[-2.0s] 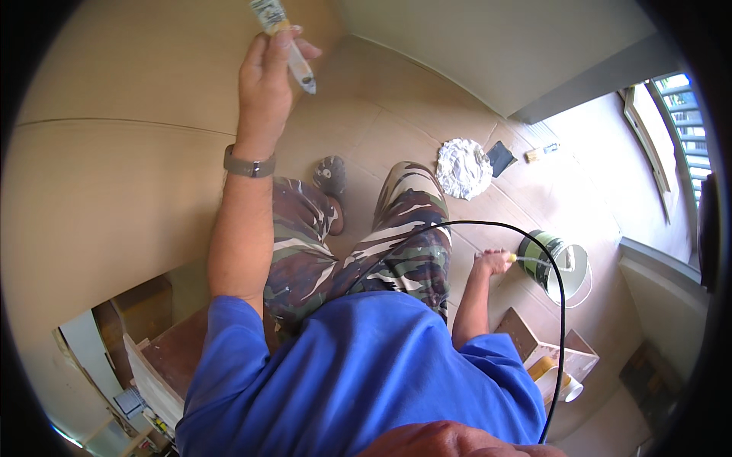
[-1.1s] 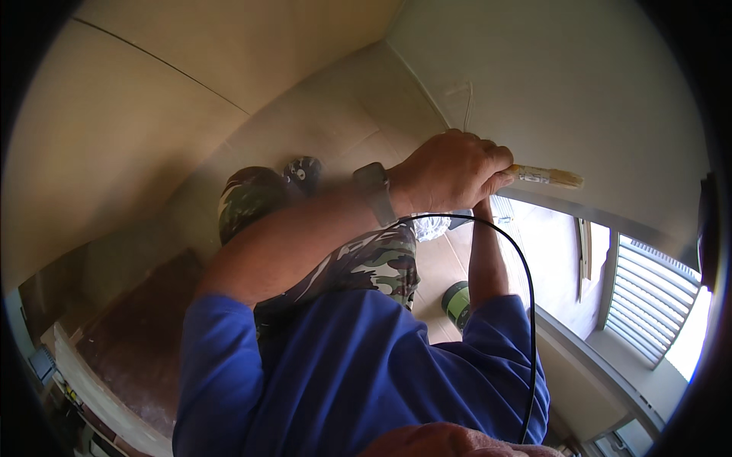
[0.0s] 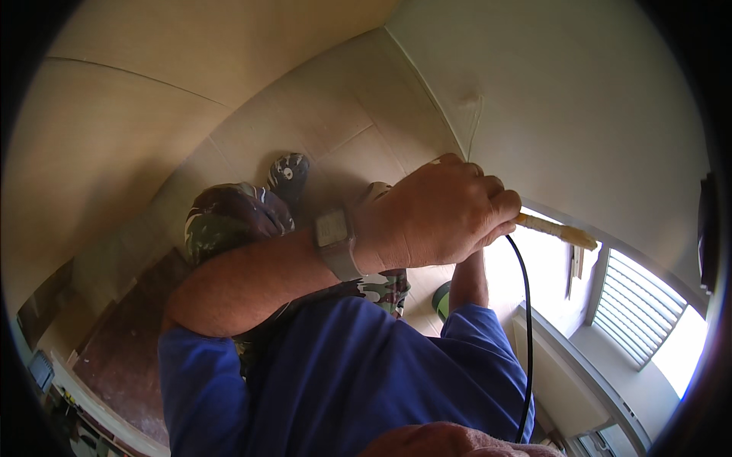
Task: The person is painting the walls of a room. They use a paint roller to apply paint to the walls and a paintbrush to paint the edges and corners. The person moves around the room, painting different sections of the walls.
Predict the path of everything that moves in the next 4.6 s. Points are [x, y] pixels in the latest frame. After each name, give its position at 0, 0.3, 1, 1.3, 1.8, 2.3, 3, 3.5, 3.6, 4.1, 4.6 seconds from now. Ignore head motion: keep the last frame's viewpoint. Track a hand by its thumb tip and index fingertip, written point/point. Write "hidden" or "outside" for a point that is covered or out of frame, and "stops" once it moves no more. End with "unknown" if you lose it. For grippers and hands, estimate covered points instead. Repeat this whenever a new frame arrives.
flat paintbrush: [531, 222] [533, 227] [535, 200] [530, 208] [525, 215] [519, 194] [508, 187] [501, 219] [498, 212] [491, 183] [483, 175]
small paint roller with yellow-tipped handle: [472, 137] [489, 128] [457, 50] [498, 129] [468, 90] [420, 42] [452, 106] [471, 162] [461, 146] [419, 77] [426, 94]
left hand: [502, 231]/[501, 207] [506, 237]/[506, 214] [505, 213]/[495, 192] [502, 220]/[495, 196] [498, 225]/[487, 206] [485, 207]/[469, 191] [474, 196]/[468, 174] [471, 226]/[473, 197] [467, 218]/[470, 192] [456, 197]/[454, 165] [445, 187]/[453, 158]
right hand: [468, 175]/[470, 170] [488, 166]/[488, 163] [460, 85]/[461, 86] [494, 167]/[493, 163] [466, 127]/[466, 125] [422, 74]/[426, 73] [447, 139]/[452, 136] [463, 192]/[468, 186] [457, 176]/[461, 170] [418, 105]/[421, 104] [424, 122]/[428, 119]

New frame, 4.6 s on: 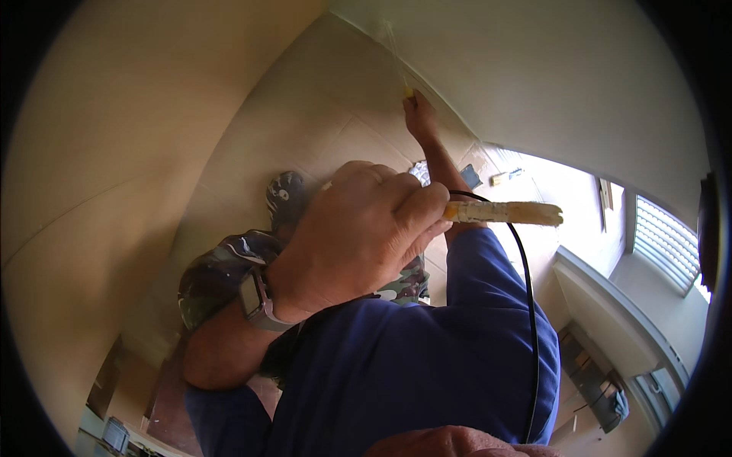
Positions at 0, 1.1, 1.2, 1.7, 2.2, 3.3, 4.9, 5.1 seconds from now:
flat paintbrush: [471, 211] [441, 91] [446, 82] [440, 63] [434, 58] [420, 49] [483, 115] [496, 129]
small paint roller with yellow-tipped handle: [400, 69] [533, 225] [542, 240] [528, 314] [504, 287] [497, 274] [487, 275] [489, 282]
left hand: [432, 232]/[434, 201] [435, 118]/[416, 104] [439, 109]/[420, 96] [441, 92]/[426, 72] [434, 78]/[421, 66] [418, 69]/[405, 60] [468, 131]/[448, 126] [484, 148]/[458, 143]
right hand: [406, 100]/[410, 93] [501, 252]/[510, 246] [510, 269]/[518, 261] [512, 340]/[512, 337] [500, 301]/[496, 304] [501, 282]/[499, 278] [489, 276]/[488, 277] [491, 287]/[489, 287]

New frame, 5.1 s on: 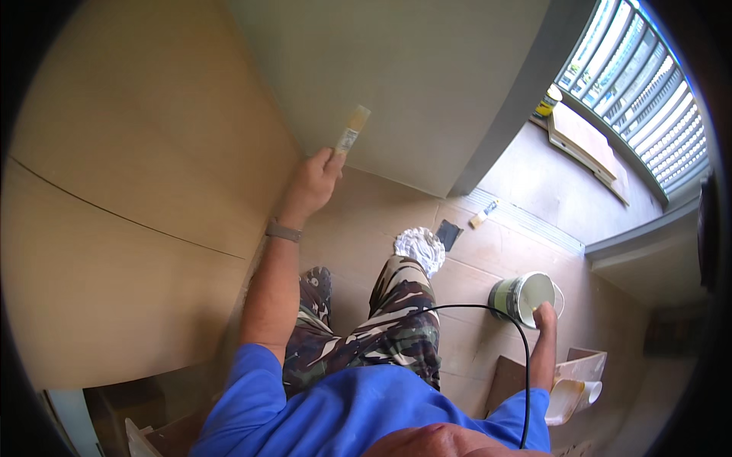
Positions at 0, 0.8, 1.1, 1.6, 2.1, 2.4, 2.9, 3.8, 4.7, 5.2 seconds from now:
flat paintbrush: [345, 143] [313, 139] [330, 138] [329, 139] [441, 237] [438, 229] hidden hidden hidden hidden
small paint roller with yellow-tipped handle: [534, 308] [541, 307] [535, 320] [526, 329] [529, 328] [528, 328] [528, 285] [387, 174] [338, 166] [378, 184]
left hand: [342, 157]/[337, 169] [321, 149]/[326, 155] [330, 148]/[335, 152] [328, 150]/[330, 152] [423, 225]/[432, 218] [419, 220]/[425, 212] [308, 144]/[310, 157] [244, 184]/[248, 192] [242, 199]/[245, 200] [245, 197]/[249, 194]
right hand: [538, 312]/[538, 314] [548, 326]/[545, 340] [542, 349]/[534, 355] [524, 355]/[514, 356] [523, 356]/[514, 355] [522, 353]/[513, 352] [522, 328]/[513, 326] [412, 209]/[413, 199] [357, 188]/[360, 178] [394, 213]/[397, 202]

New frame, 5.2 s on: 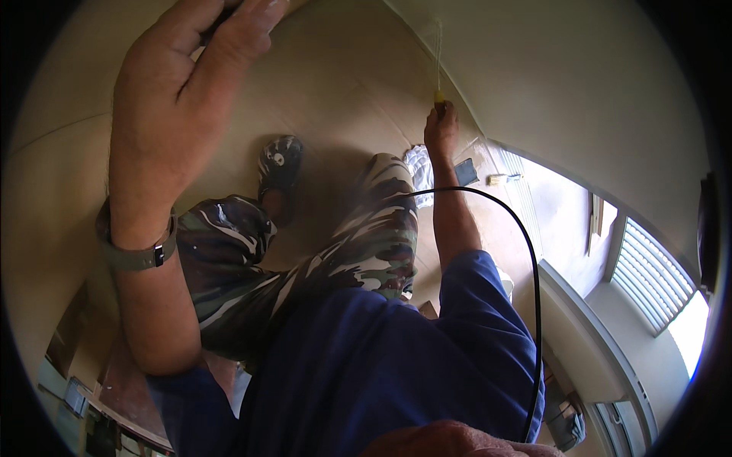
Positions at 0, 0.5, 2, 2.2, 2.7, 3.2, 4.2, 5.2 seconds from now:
small paint roller with yellow-tipped handle: [439, 66] [483, 137] [424, 50] [441, 74] [470, 124] [416, 50] [461, 117] [428, 23]
left hand: [267, 13]/[274, 3] [248, 21]/[263, 6] [256, 19]/[256, 13] [259, 19]/[254, 15] [280, 15]/[274, 12] [251, 20]/[248, 19] [259, 9]/[254, 16] [255, 2]/[249, 3]
right hand: [433, 110]/[445, 101] [469, 179]/[480, 172] [419, 89]/[429, 79] [436, 120]/[448, 111] [458, 165]/[469, 158] [411, 92]/[423, 84] [449, 158]/[460, 152] [429, 72]/[441, 61]

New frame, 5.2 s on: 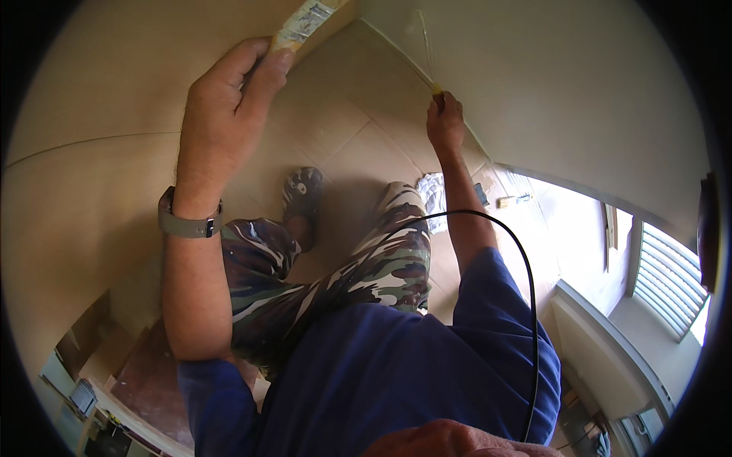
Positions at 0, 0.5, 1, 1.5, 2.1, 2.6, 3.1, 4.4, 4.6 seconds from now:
flat paintbrush: [297, 30] [299, 26] [307, 19] [296, 20] [261, 19] [279, 12] [289, 11] [260, 5] [267, 2]
small paint roller with yellow-tipped handle: [430, 59] [393, 19] [473, 110] [528, 151] [446, 26] [416, 0] [508, 107] outside outside
left hand: [288, 58]/[282, 55] [287, 54]/[284, 53] [297, 48]/[292, 49] [296, 45]/[289, 36] [267, 36]/[260, 34] [274, 41]/[268, 36] [286, 38]/[282, 34] [252, 34]/[254, 33] [258, 37]/[257, 33]
right hand: [435, 104]/[444, 94] [407, 57]/[416, 52] [475, 157]/[485, 146] [514, 204]/[524, 195] [460, 76]/[468, 66] [430, 39]/[437, 32] [511, 166]/[519, 154] [476, 40]/[483, 32] [454, 13]/[462, 7]

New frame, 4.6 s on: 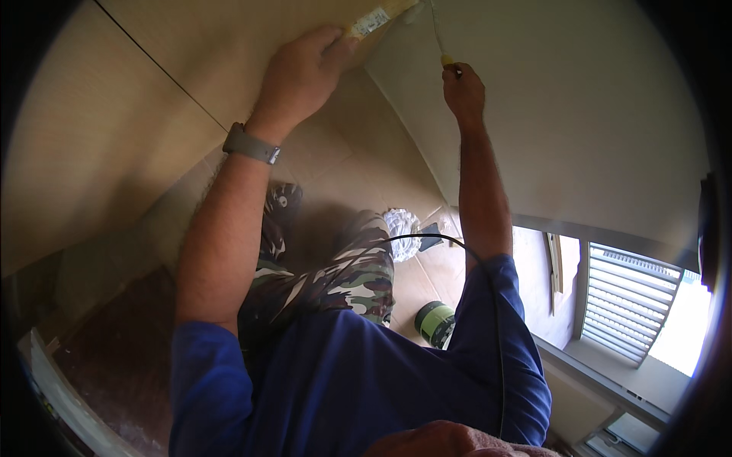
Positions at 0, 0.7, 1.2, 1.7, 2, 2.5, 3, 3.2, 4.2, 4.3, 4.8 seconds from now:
flat paintbrush: [366, 25] hidden hidden hidden hidden [356, 40] [380, 48] [379, 51] [392, 51] [399, 55] [399, 52]
small paint roller with yellow-tipped handle: [437, 32] [506, 165] [498, 233] [451, 215] [443, 198] [436, 193] [460, 230] [462, 222] [452, 200] [448, 198] [436, 179]
left hand: [355, 44]/[343, 42] [373, 53]/[360, 60] [386, 61]/[371, 71] [353, 59]/[342, 54] [358, 62]/[349, 53] [350, 61]/[341, 55] [372, 68]/[362, 59] [371, 69]/[361, 60] [391, 70]/[376, 64] [395, 71]/[380, 66] [398, 68]/[380, 64]
right hand: [448, 72]/[454, 69] [504, 213]/[509, 205] [489, 276]/[496, 268] [444, 249]/[452, 244] [433, 226]/[441, 221] [430, 226]/[438, 220] [448, 251]/[443, 250] [453, 241]/[448, 241] [443, 211]/[441, 212] [438, 206]/[436, 206] [423, 188]/[421, 189]

